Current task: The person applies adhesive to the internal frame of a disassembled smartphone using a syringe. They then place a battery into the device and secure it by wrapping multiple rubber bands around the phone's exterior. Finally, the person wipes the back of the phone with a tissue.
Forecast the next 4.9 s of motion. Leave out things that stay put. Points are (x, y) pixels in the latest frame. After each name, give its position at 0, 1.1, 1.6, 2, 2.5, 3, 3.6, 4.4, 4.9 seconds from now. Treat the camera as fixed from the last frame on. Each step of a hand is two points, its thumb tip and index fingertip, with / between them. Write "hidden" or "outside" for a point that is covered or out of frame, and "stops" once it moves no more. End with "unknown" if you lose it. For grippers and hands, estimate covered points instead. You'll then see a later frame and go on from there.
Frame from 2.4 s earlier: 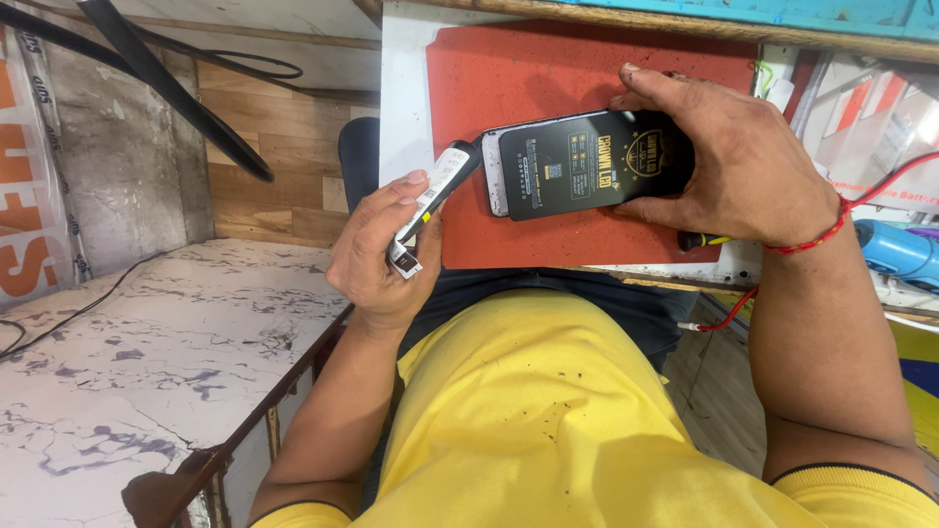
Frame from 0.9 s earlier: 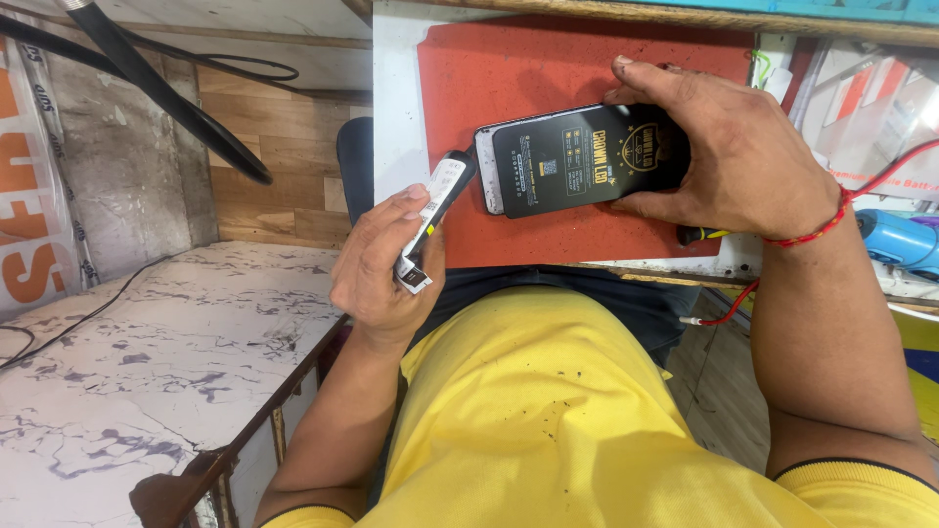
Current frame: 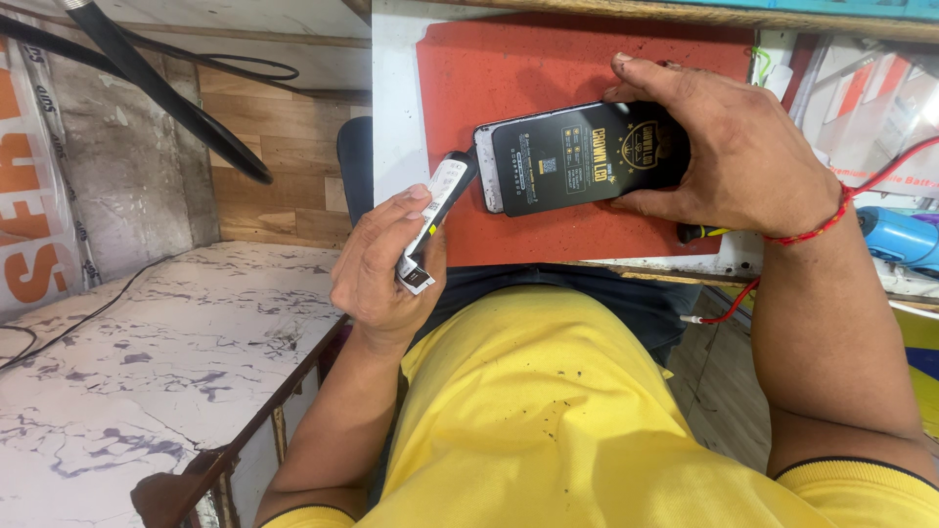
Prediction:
black and white adhesive tube: (436, 214) (440, 220) (441, 222) (441, 224) (440, 227) (441, 229) (441, 232) stops
left hand: (438, 211)/(416, 216) (435, 217)/(420, 218) (438, 218)/(422, 222) (436, 220)/(422, 224) (437, 222)/(421, 226) (436, 227)/(423, 228) (437, 229)/(423, 230) (441, 230)/(423, 237) (443, 233)/(424, 238)

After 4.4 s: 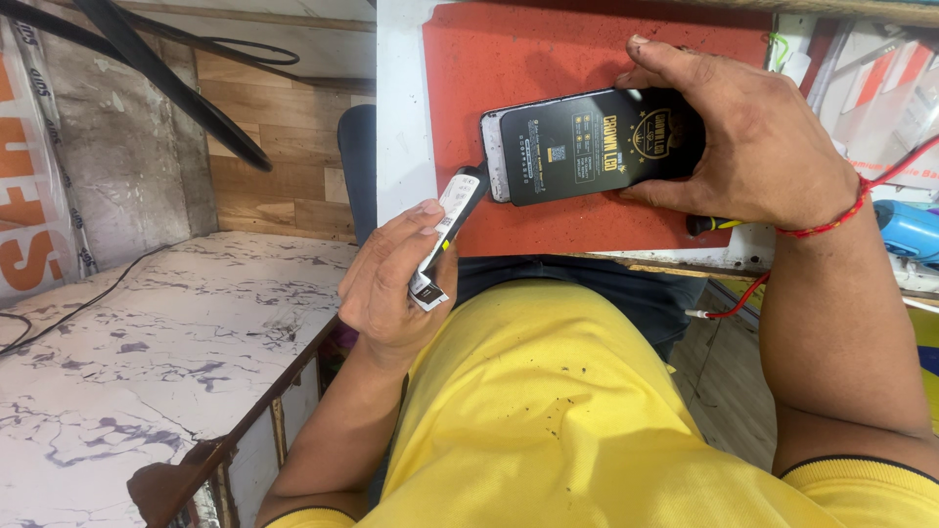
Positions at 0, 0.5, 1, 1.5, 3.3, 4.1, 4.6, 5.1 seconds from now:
black and white adhesive tube: (446, 232) (448, 234) (448, 235) (448, 237) (453, 247) (453, 249) stops
left hand: (446, 224)/(429, 231) (449, 227)/(430, 233) (448, 229)/(430, 234) (450, 230)/(431, 237) (451, 239)/(434, 245) (453, 244)/(435, 248) stops

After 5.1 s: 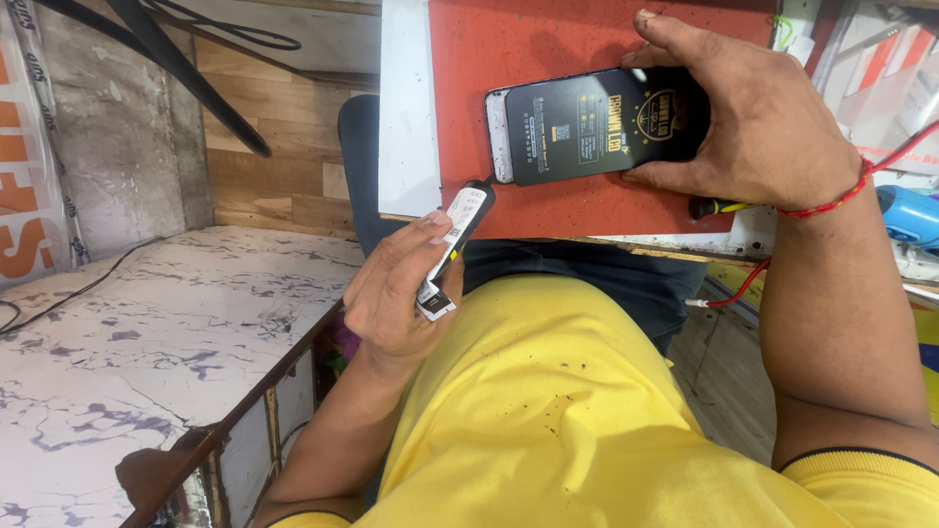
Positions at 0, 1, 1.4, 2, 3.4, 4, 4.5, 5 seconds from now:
black and white adhesive tube: (455, 243) (455, 243) (458, 247) (459, 248) (467, 250) (452, 244) (427, 217) (339, 40)
left hand: (452, 238)/(436, 239) (455, 235)/(437, 237) (455, 241)/(440, 242) (455, 240)/(441, 244) (464, 243)/(449, 246) (452, 238)/(432, 242) (436, 211)/(397, 200) (335, 23)/(280, 12)

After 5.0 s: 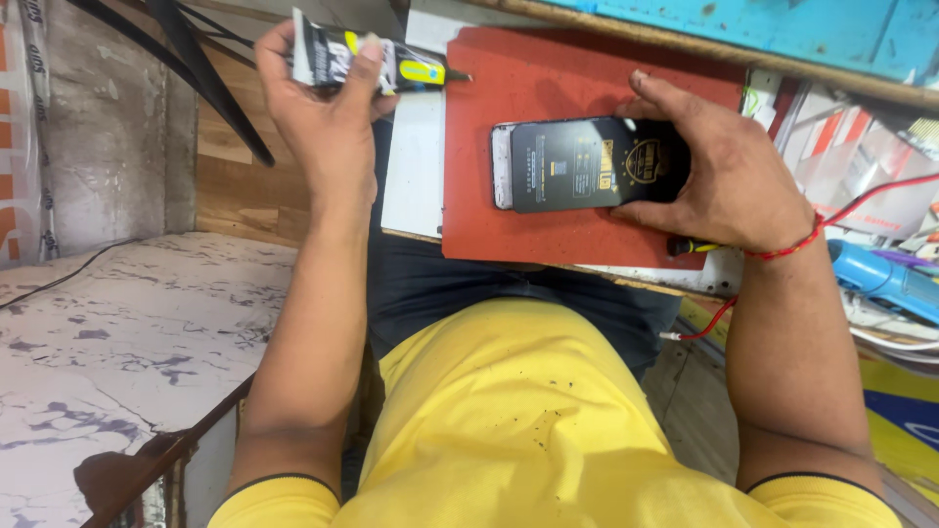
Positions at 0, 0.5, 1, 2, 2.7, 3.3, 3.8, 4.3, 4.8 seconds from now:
right hand: (621, 216)/(636, 77) (620, 214)/(637, 70) (620, 214)/(635, 69) (610, 213)/(628, 70) (609, 220)/(622, 83) (617, 216)/(611, 148) (610, 214)/(610, 111) (601, 214)/(595, 159) (602, 215)/(598, 162)

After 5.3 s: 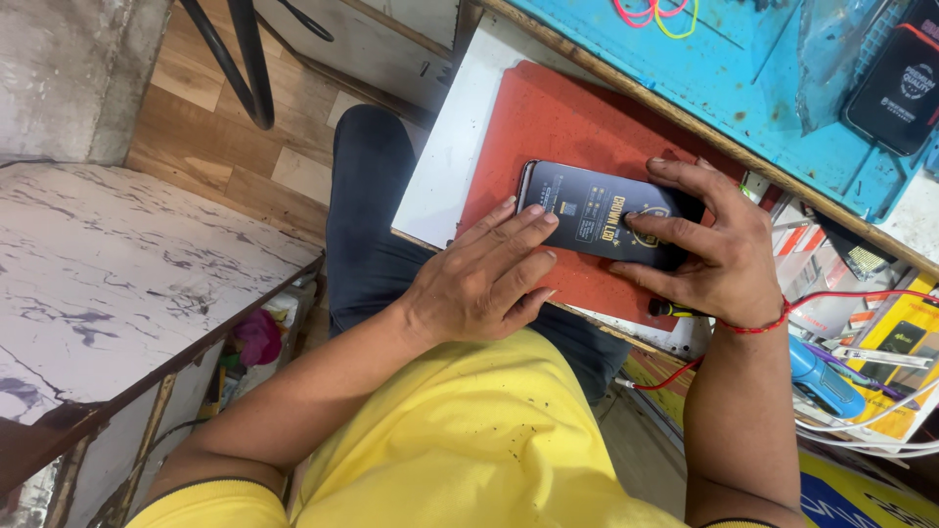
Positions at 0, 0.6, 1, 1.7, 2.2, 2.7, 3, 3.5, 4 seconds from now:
smartphone with gold-printed black screen: (607, 214) (605, 213) (602, 215) (602, 216) (614, 221) (630, 235) (637, 246) (622, 254) (582, 220)
left hand: (548, 288)/(545, 257) (546, 285)/(540, 255) (545, 273)/(537, 254) (562, 258)/(558, 240) (590, 245)/(610, 191) (609, 253)/(625, 193) (614, 261)/(633, 232) (617, 269)/(629, 242) (592, 229)/(590, 198)
right hand: (617, 265)/(636, 217) (616, 264)/(630, 217) (610, 266)/(622, 219) (634, 261)/(641, 212) (675, 245)/(713, 172) (670, 256)/(748, 162) (684, 278)/(831, 197) (661, 274)/(768, 191) (603, 292)/(645, 220)

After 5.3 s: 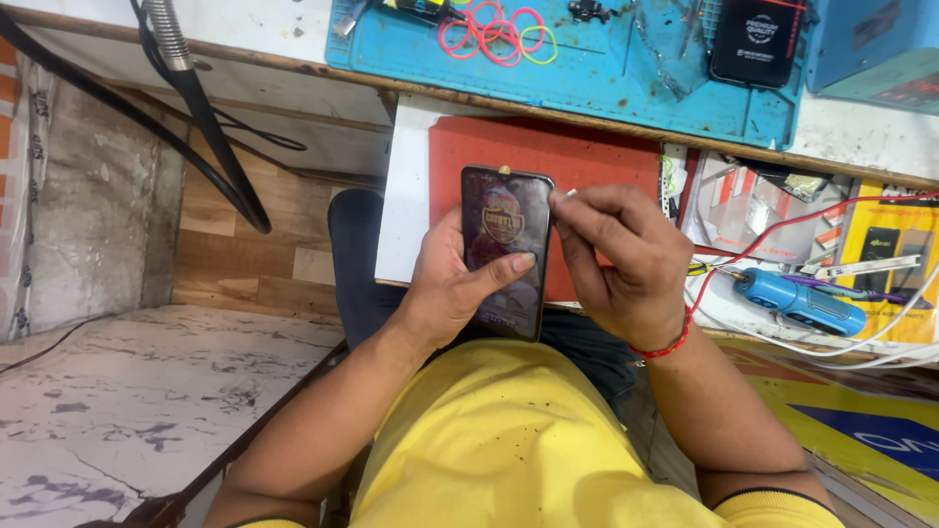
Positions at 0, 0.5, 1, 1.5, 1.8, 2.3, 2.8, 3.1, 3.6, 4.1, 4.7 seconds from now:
smartphone with gold-printed black screen: (505, 252) (461, 202) (485, 267) (509, 297) (483, 303) (499, 299) (452, 241) (478, 276) (463, 290) (446, 297) (458, 290)
pink rubber band: hidden hidden hidden hidden hidden hidden hidden hidden hidden (533, 28) (544, 66)
left hand: (525, 256)/(521, 215) (478, 198)/(463, 172) (437, 270)/(448, 228) (510, 316)/(514, 291) (501, 311)/(491, 301) (501, 276)/(512, 267) (436, 208)/(450, 202) (481, 265)/(481, 252) (469, 286)/(469, 277) (454, 287)/(457, 279) (467, 281)/(473, 269)
right hand: (564, 225)/(554, 202) (556, 310)/(567, 273) (558, 286)/(605, 222) (537, 312)/(536, 274) (551, 314)/(545, 295) (557, 291)/(556, 280) (537, 338)/(533, 321) (502, 328)/(526, 270) (632, 165)/(640, 173) (523, 4)/outside (560, 54)/(561, 49)

